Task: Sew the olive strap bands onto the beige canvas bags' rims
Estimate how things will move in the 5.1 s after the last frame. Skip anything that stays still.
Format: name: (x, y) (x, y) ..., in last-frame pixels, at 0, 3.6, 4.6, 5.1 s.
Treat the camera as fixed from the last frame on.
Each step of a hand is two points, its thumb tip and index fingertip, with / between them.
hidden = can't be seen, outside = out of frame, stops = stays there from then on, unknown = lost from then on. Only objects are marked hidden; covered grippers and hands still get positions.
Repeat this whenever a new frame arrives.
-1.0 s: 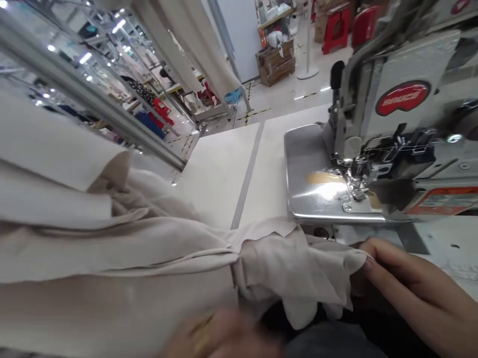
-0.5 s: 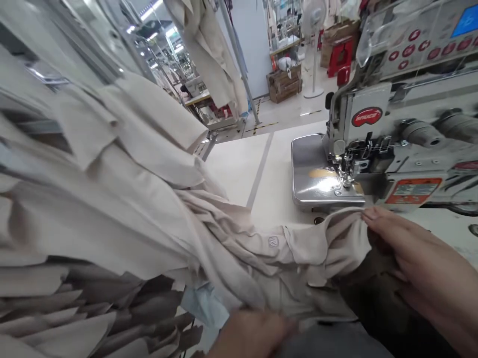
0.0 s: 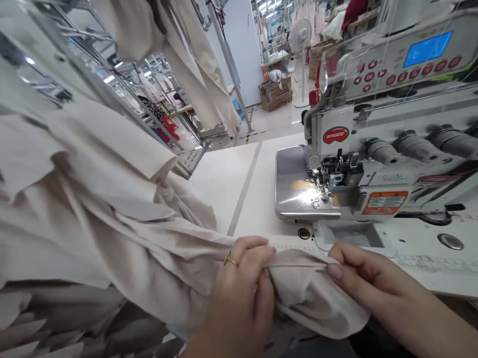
beige fabric piece: (205, 266) (242, 248) stops
olive strap band: hidden (344, 300) (334, 307) (329, 301)
left hand: (263, 270)/(280, 261) (331, 320)/(318, 285) (343, 332)/(339, 318) (330, 318)/(332, 316)

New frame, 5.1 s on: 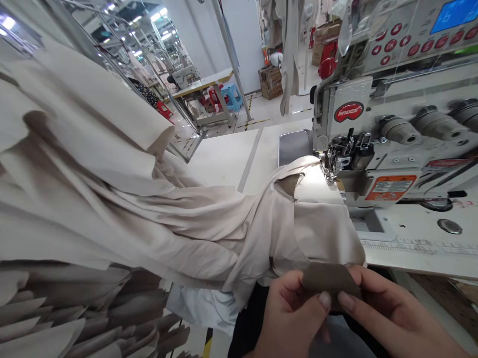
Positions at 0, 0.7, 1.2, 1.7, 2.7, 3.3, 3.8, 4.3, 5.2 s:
olive strap band: (330, 281) (331, 265) (339, 282) (343, 288) (333, 279) (345, 341) (352, 349) (343, 333) (318, 298)
left hand: (334, 297)/(333, 296) (319, 281)/(343, 280) (321, 290)/(306, 248) (330, 299)/(312, 263) outside/(299, 256) outside/(375, 300) outside outside (297, 282)/(280, 291)
right hand: (333, 293)/(331, 293) (345, 284)/(336, 273) (339, 291)/(336, 291) (348, 294)/(353, 312) (331, 295)/(335, 290) outside unknown

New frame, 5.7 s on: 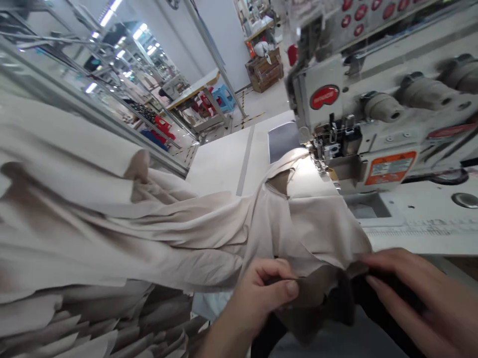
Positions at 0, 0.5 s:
olive strap band: (325, 293) (339, 292)
left hand: (299, 288)/(293, 296) (351, 317)/(350, 278)
right hand: (370, 295)/(357, 278) (336, 301)/(332, 302)

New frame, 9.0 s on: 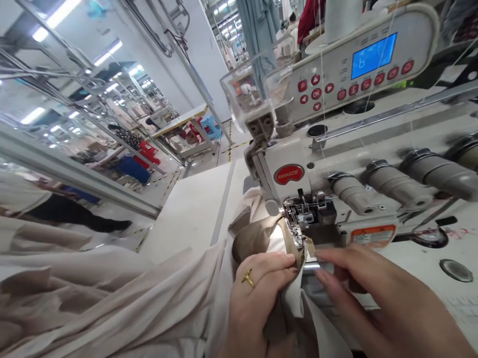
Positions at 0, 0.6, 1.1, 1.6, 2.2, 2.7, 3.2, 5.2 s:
beige fabric piece: (205, 293) (205, 296) (207, 294) (202, 303) (199, 297) (198, 295) (199, 288) outside
olive strap band: (288, 254) (292, 252) (291, 251) (293, 256) (294, 258) (298, 278) (298, 283) outside
left hand: (307, 329)/(298, 275) (298, 295)/(304, 281) (294, 325)/(292, 274) (296, 288)/(307, 282) (292, 292)/(305, 277) (289, 290)/(302, 267) (296, 296)/(301, 260) unknown

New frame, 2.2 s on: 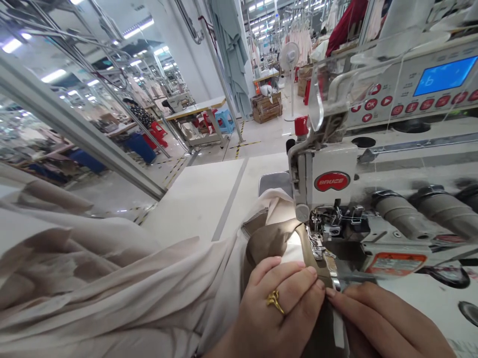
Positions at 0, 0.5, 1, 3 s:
beige fabric piece: (213, 288) (212, 286) (213, 279) outside
olive strap band: (315, 266) (321, 288) (317, 294) outside
left hand: (314, 303)/(325, 289) (313, 300)/(323, 278) (316, 308)/(322, 270) unknown

